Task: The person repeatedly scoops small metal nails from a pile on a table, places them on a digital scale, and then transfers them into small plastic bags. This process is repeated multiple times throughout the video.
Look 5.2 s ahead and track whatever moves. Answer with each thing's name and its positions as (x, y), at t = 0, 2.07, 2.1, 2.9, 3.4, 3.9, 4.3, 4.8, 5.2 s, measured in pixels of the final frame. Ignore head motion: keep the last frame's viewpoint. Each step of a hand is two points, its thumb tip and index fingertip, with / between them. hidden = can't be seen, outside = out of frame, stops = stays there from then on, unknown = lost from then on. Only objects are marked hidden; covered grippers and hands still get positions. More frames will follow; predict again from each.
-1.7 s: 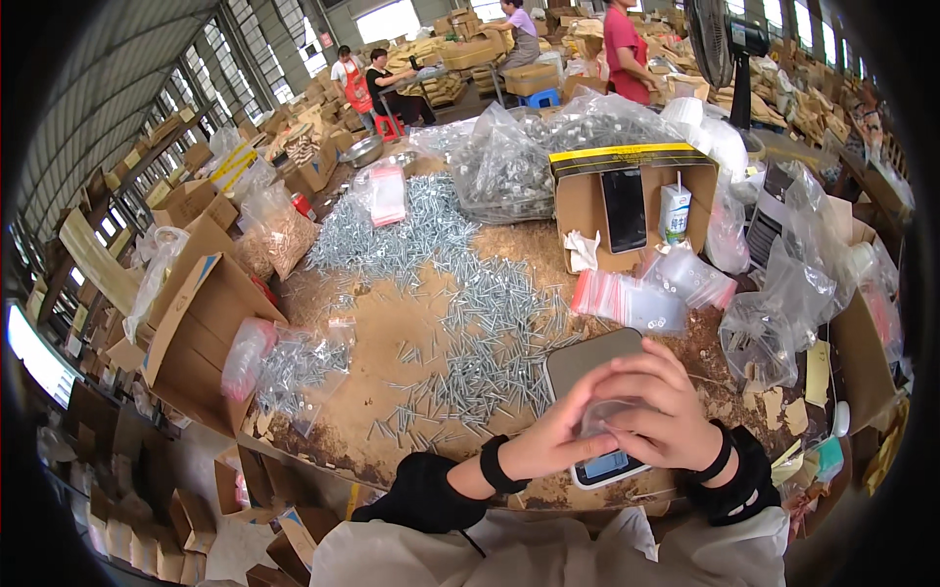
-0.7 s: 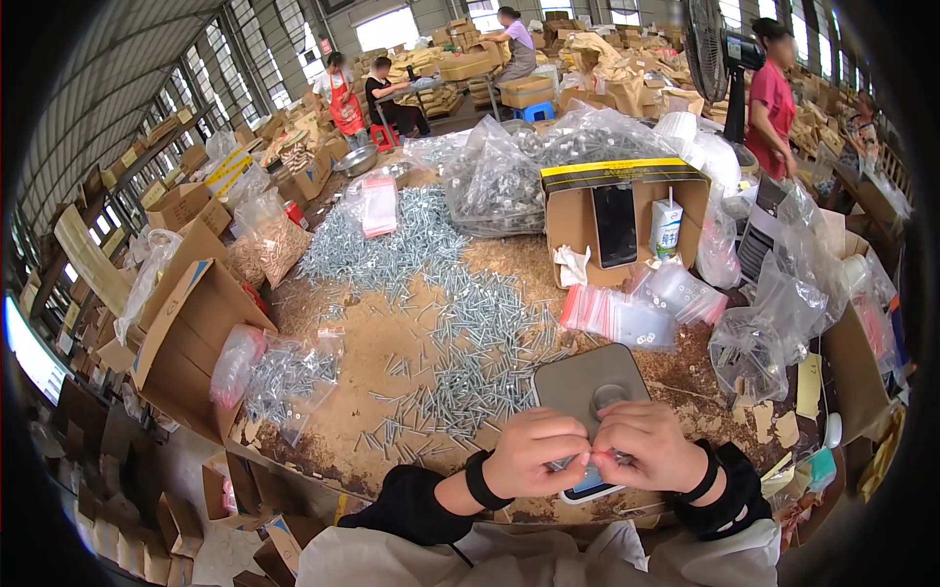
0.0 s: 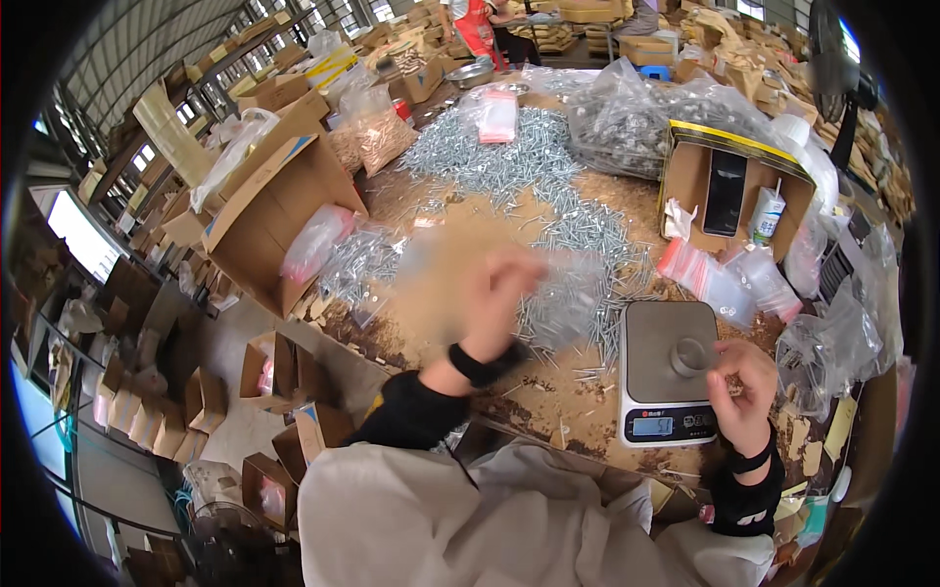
bunch of filled clear nail bags: (357, 261) (307, 390) (312, 395) (408, 417) (408, 417) (408, 417) (408, 417) hidden hidden
bunch of filled clear nail bags: hidden (381, 264) (381, 264) (400, 252) (411, 248) (390, 280) (348, 364) (424, 424) (424, 424)
small clear zip bag of nails: hidden hidden hidden hidden hidden hidden (377, 243) (377, 243) (367, 278)
left hand: (527, 271)/(536, 270) (298, 385)/(286, 369) (308, 389)/(296, 374) (405, 273)/(367, 238) (426, 239)/(395, 219) (402, 284)/(389, 255) (341, 369)/(333, 340) (362, 274)/(355, 252) (368, 284)/(367, 274)
right hand: (704, 374)/(717, 380) (730, 348)/(724, 337) (732, 346)/(726, 335) (719, 342)/(716, 336) (705, 356)/(703, 354) (705, 354)/(703, 351) (708, 357)/(705, 353) (718, 349)/(715, 345) (705, 354)/(703, 349)

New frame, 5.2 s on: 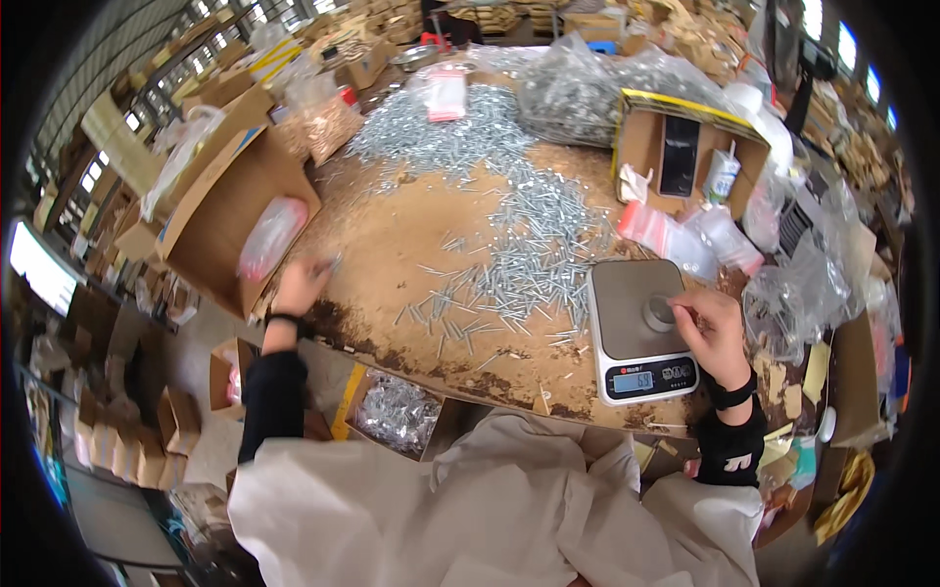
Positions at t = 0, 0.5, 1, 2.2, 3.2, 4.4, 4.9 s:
handful of silver nails: hidden hidden hidden (520, 193) (513, 201) (643, 308) (643, 308)
left hand: (327, 273)/(324, 264) (352, 406)/(340, 393) (303, 288)/(280, 273) (523, 210)/(517, 187) (529, 212)/(525, 195) (607, 273)/(610, 261) (568, 228)/(565, 221)
right hand: (679, 309)/(676, 305) (661, 336)/(664, 332) (658, 323)/(661, 318) (657, 313)/(662, 314) (674, 320)/(686, 274) (632, 333)/(643, 288) (709, 276)/(712, 258)

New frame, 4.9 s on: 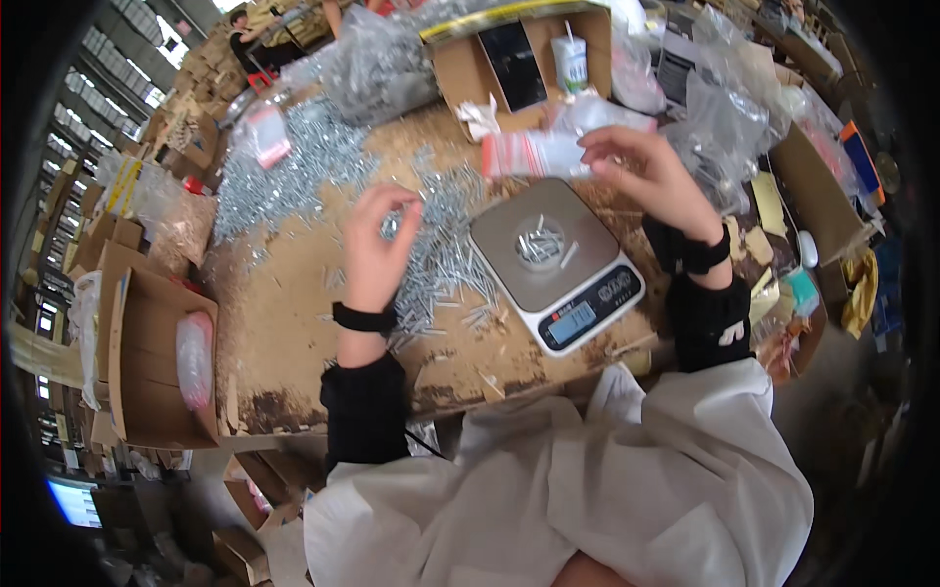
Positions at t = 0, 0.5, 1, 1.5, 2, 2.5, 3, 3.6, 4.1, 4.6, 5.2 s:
small clear zip bag with red seal: hidden hidden hidden hidden (555, 156) (502, 224) (508, 242) (511, 247) (516, 248) (536, 321) (518, 305)
left hand: (421, 208)/(415, 202) (415, 215)/(411, 211) (426, 223)/(422, 216) (433, 227)/(428, 220) (472, 239)/(467, 212) (501, 262)/(496, 249) (512, 279)/(491, 262) (498, 263)/(488, 246) (511, 277)/(500, 275) (532, 314)/(529, 316) (510, 293)/(499, 279)
right hand: (595, 173)/(589, 153) (593, 243)/(583, 224) (581, 247)/(580, 241) (577, 188)/(566, 174) (582, 201)/(553, 153) (551, 283)/(510, 235) (545, 296)/(518, 254) (549, 297)/(518, 253) (553, 294)/(520, 256) (563, 312)/(548, 299) (556, 313)/(553, 310)

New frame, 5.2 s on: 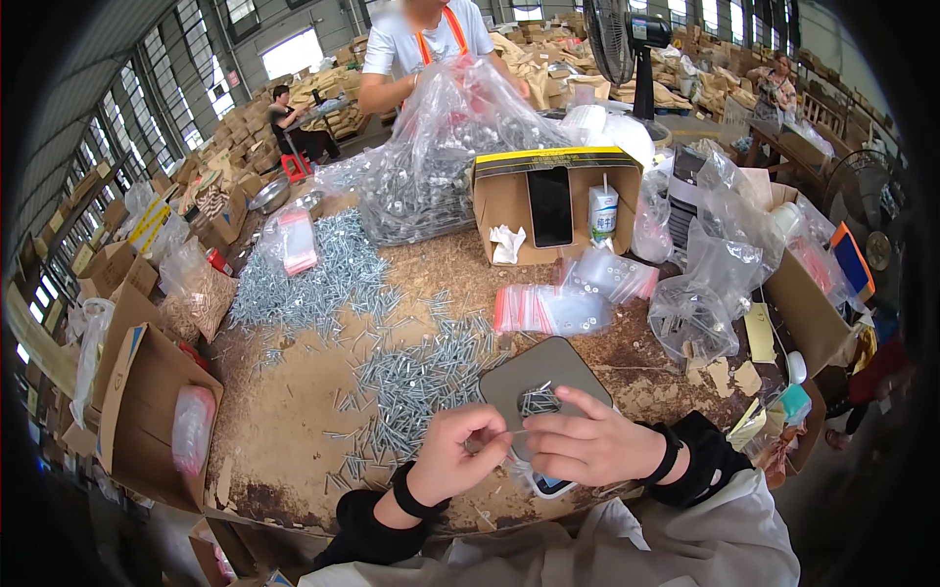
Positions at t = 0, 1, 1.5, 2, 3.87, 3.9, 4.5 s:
small clear zip bag with red seal: (517, 455) (476, 421) (449, 406) (440, 401) (470, 407) (467, 407) (458, 408)
left hand: (510, 444)/(502, 431) (507, 419)/(496, 397) (480, 397)/(465, 387) (468, 392)/(454, 384) (490, 398)/(486, 390) (487, 398)/(484, 390) (478, 398)/(479, 389)
right hand: (550, 463)/(547, 460) (557, 450)/(539, 419) (596, 369)/(590, 336) (664, 334)/(664, 306) (684, 294)/(691, 306) (683, 290)/(688, 302) (717, 282)/(686, 270)

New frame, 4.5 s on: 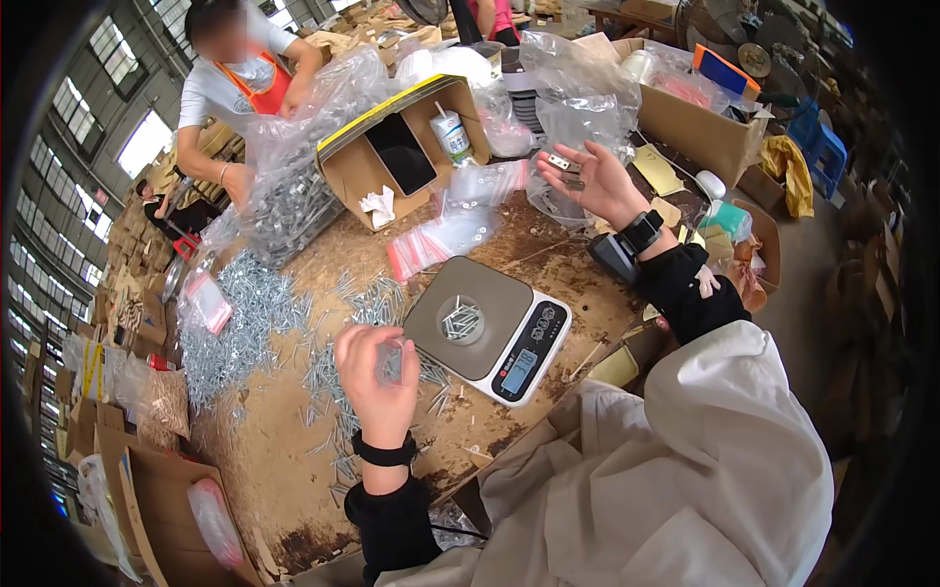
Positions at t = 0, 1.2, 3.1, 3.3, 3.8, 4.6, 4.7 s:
small clear plastic cup: (461, 320) (461, 320) (463, 326) (465, 320) (479, 290) (491, 254) (490, 253)
small clear zip bag with red seal: (389, 362) (385, 361) (409, 364) (408, 356) (478, 337) (473, 326) (471, 327)
handful of silver nails: (461, 320) (461, 320) (462, 329) (464, 323) (480, 298) (467, 317) (466, 319)
small shiny metal catch: (560, 164) (444, 288) (461, 324) (463, 317) hidden hidden hidden
left hand: (404, 345)/(397, 336) (402, 343)/(392, 335) (426, 357)/(413, 341) (426, 350)/(411, 331) (508, 315)/(488, 288) (504, 321)/(488, 307) (502, 320)/(486, 307)
right hand: (585, 142)/(551, 147) (441, 241)/(410, 263) (492, 343)/(419, 302) (488, 337)/(417, 298) (489, 312)/(421, 245) (468, 258)/(437, 223) (469, 254)/(437, 220)

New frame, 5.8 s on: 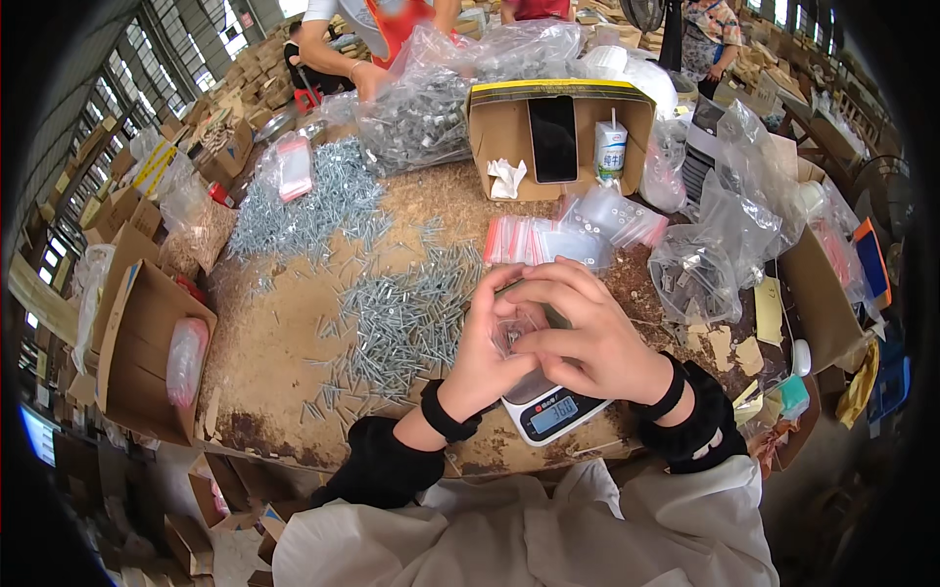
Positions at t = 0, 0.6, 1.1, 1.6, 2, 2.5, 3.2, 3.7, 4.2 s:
small clear zip bag with red seal: (517, 340) (531, 347) (533, 365) (533, 367) (535, 373) (528, 380) (239, 357) (227, 382) (227, 382)
handful of silver nails: (515, 339) (531, 352) (535, 373) (534, 375) (538, 380) (526, 390) (252, 364) (227, 382) (227, 382)
left hand: (547, 349)/(519, 261) (515, 332)/(509, 324) (526, 339)/(523, 339) (531, 344)/(526, 342) (528, 353)/(523, 355) (509, 353)/(502, 356) (215, 355)/(221, 348) outside outside
right hand: (542, 359)/(529, 348) (552, 334)/(560, 327) (541, 348)/(553, 340) (541, 352)/(550, 344) (542, 353)/(546, 346) (551, 366)/(562, 358) (561, 341)/(580, 339) (562, 338)/(580, 338) (560, 350)/(579, 350)

